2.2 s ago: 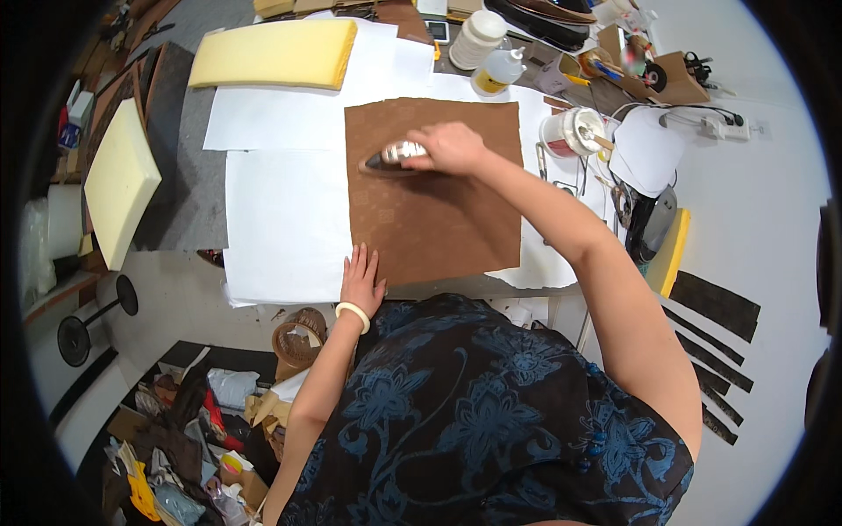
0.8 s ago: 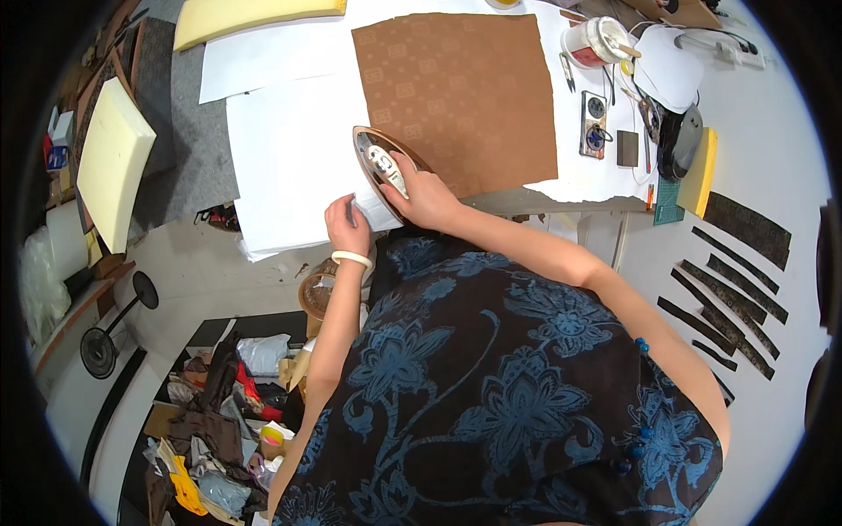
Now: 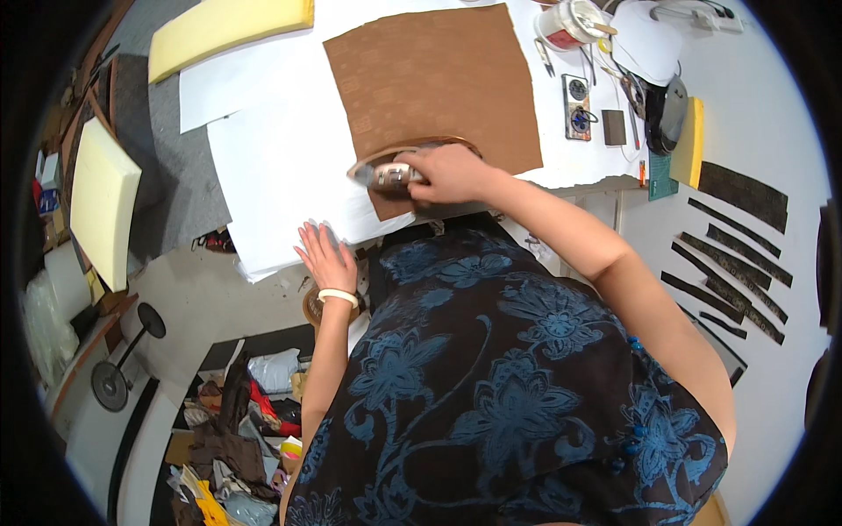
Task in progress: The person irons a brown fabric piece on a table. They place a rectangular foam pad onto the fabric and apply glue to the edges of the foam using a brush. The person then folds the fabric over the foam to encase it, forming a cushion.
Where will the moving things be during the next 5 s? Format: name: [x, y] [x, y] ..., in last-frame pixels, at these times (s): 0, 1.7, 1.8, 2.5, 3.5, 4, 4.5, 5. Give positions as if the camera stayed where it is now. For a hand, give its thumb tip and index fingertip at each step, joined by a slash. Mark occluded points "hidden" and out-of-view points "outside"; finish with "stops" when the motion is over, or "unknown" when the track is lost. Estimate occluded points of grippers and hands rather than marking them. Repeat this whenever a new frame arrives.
clothes iron with white handle: [405, 171] [680, 117] stops
brown fabric piece: [437, 103] [461, 93] [440, 106] [448, 96] [390, 55] [392, 70] [401, 55] [402, 75]
left hand: [340, 246]/[320, 225] [404, 167]/[386, 155] [374, 186]/[350, 188] [396, 196]/[389, 196] [214, 137]/[207, 139] [270, 120]/[265, 122] [303, 153]/[299, 161] [307, 158]/[306, 164]
right hand: [413, 187]/[407, 168] [685, 119]/[688, 126] [688, 119]/[694, 122] [343, 123]/[339, 123] [485, 44]/[481, 45] [485, 57]/[499, 49] [496, 122]/[494, 125] [476, 138]/[481, 141]

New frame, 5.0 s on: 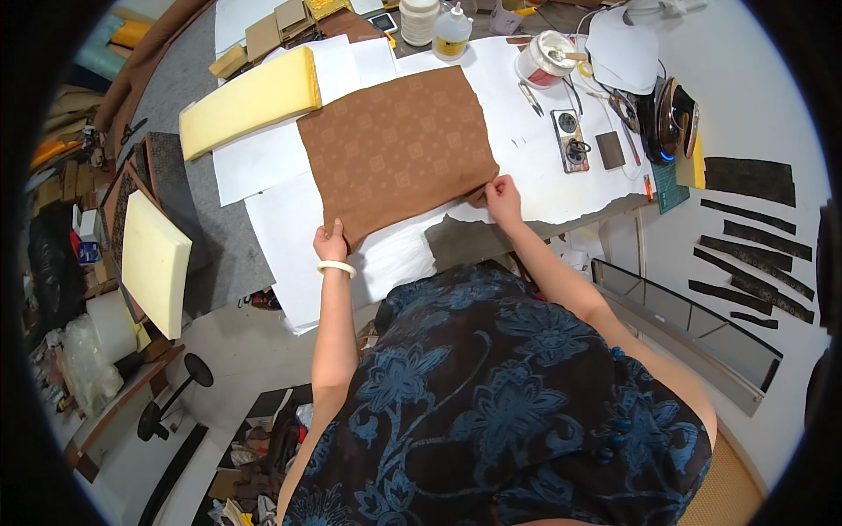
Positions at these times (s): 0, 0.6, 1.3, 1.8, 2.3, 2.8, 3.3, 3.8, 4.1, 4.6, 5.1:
brown fabric piece: [400, 151] [389, 172] [406, 172] stops
rectangular foam pad with cardboard backing: [155, 262] [155, 262] [156, 273] [308, 184] [405, 160] [400, 160] [402, 158] [402, 160] [393, 148] [398, 149] [403, 161]
left hand: [338, 218]/[338, 223] [333, 234]/[326, 242] [165, 283]/[171, 271] [280, 258]/[276, 233] [366, 197]/[349, 181] [361, 195]/[344, 180] [363, 193]/[347, 180] [362, 196]/[348, 184] [312, 190]/[321, 187] [342, 185]/[327, 167] [359, 198]/[344, 176]
right hand: [484, 183]/[490, 184] [512, 193]/[524, 188] [472, 183]/[476, 171] [445, 145]/[439, 140] [457, 157]/[463, 138] [445, 154]/[452, 134] [449, 155]/[459, 134] [449, 154]/[459, 135] [458, 145]/[469, 114] [468, 137]/[463, 119] [464, 171]/[467, 145]

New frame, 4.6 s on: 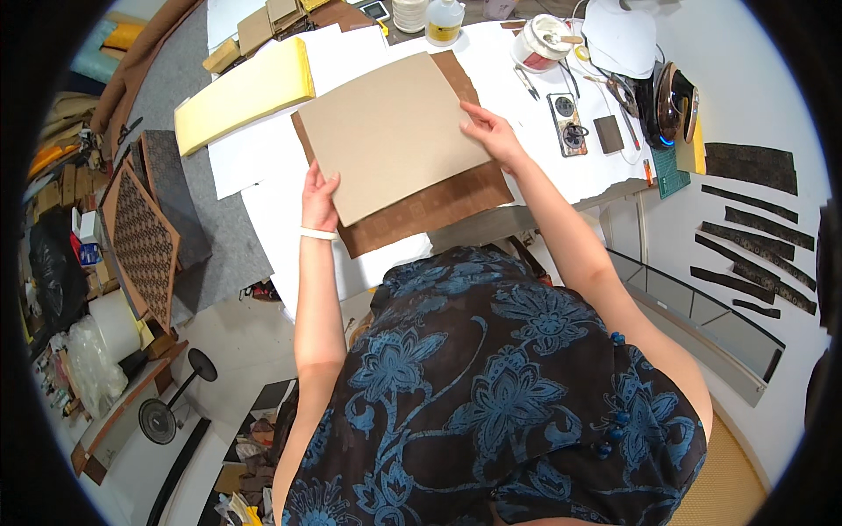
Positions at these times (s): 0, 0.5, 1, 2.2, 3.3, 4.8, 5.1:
glue brush: [566, 38] [566, 38] [566, 38] [557, 30] [588, 39] [365, 239] [365, 243]
left hand: [337, 174]/[323, 156] [356, 187]/[341, 165] [358, 190]/[343, 173] [383, 184]/[395, 135] [383, 183]/[396, 137] [375, 188]/[405, 135] [375, 189]/[405, 135]
right hand: [463, 122]/[459, 105] [461, 157]/[463, 131] [459, 160]/[461, 136] [552, 32]/[563, 38] [590, 53]/[591, 46] [365, 248]/[373, 252] [367, 246]/[374, 249]

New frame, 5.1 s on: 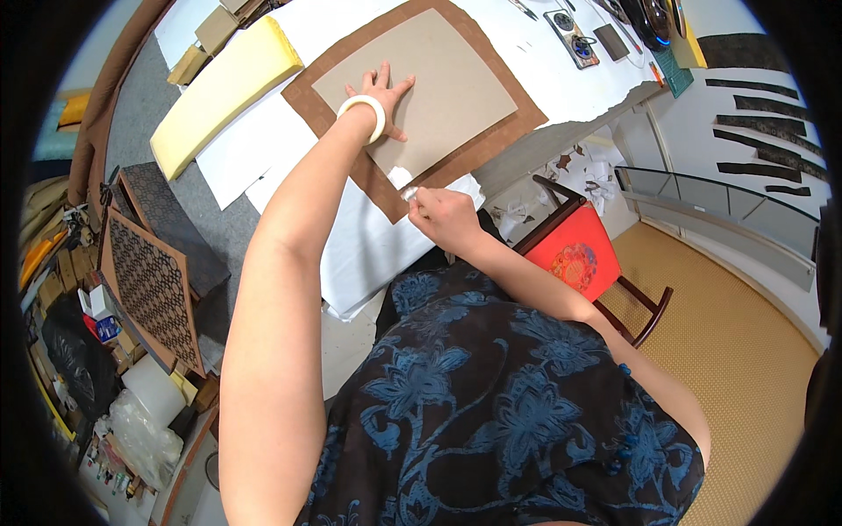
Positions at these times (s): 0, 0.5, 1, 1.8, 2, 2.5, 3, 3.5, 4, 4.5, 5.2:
glue brush: [410, 193] [435, 176] [459, 158] [498, 113] [462, 131] [441, 153] [495, 115] [502, 111] [510, 96] [525, 115] [496, 117]
right hand: [410, 201]/[420, 202] [436, 178]/[446, 181] [458, 163]/[468, 167] [497, 118]/[501, 122] [463, 147]/[468, 152] [452, 158]/[453, 157] [502, 115]/[499, 117] [509, 111]/[507, 113] [524, 94]/[522, 97] [538, 120]/[532, 115] [510, 130]/[504, 124]

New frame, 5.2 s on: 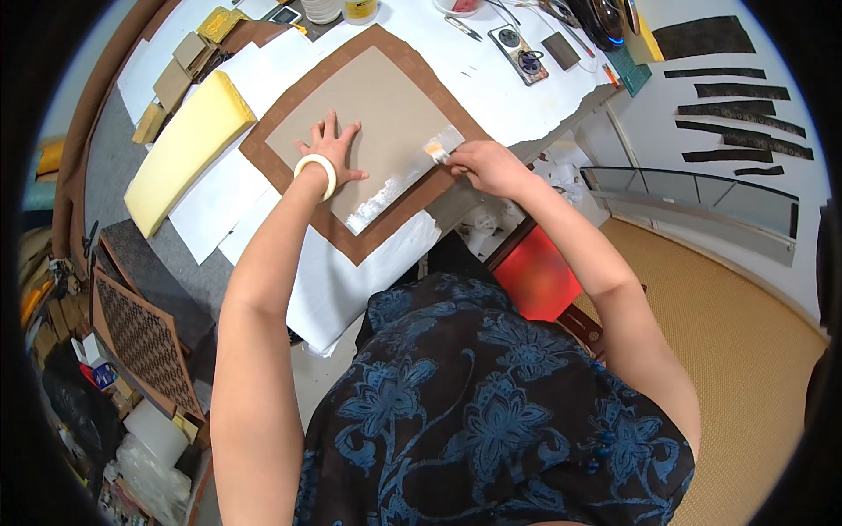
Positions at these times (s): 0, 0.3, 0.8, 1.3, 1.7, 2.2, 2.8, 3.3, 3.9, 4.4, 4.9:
glue brush: [441, 155] [432, 191] [406, 207] [379, 221] [360, 220] [360, 238] [375, 204] [405, 177] [445, 143] outside outside
right hand: [456, 166]/[450, 161] [439, 190]/[435, 186] [419, 207]/[414, 206] [395, 221]/[394, 219] [376, 237]/[371, 234] [371, 248]/[366, 245] [396, 219]/[391, 216] [423, 191]/[421, 187] [453, 138]/[448, 136] outside [497, 64]/[499, 71]

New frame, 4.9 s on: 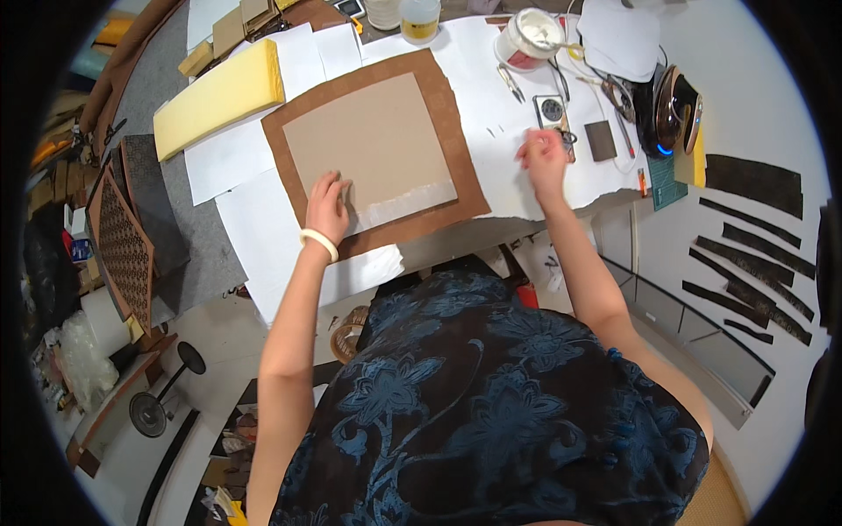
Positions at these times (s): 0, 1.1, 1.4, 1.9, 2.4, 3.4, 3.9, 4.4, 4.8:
left hand: [339, 207]/[345, 187] [335, 254]/[333, 247] [326, 237]/[325, 229] [325, 236]/[324, 234] [327, 234]/[325, 230] [315, 223]/[308, 218] [330, 232]/[319, 237] [329, 228]/[321, 234] [337, 233]/[322, 211]
right hand: [523, 135]/[523, 142] [423, 219]/[413, 210] [415, 203]/[407, 195] [360, 229]/[365, 220] stops

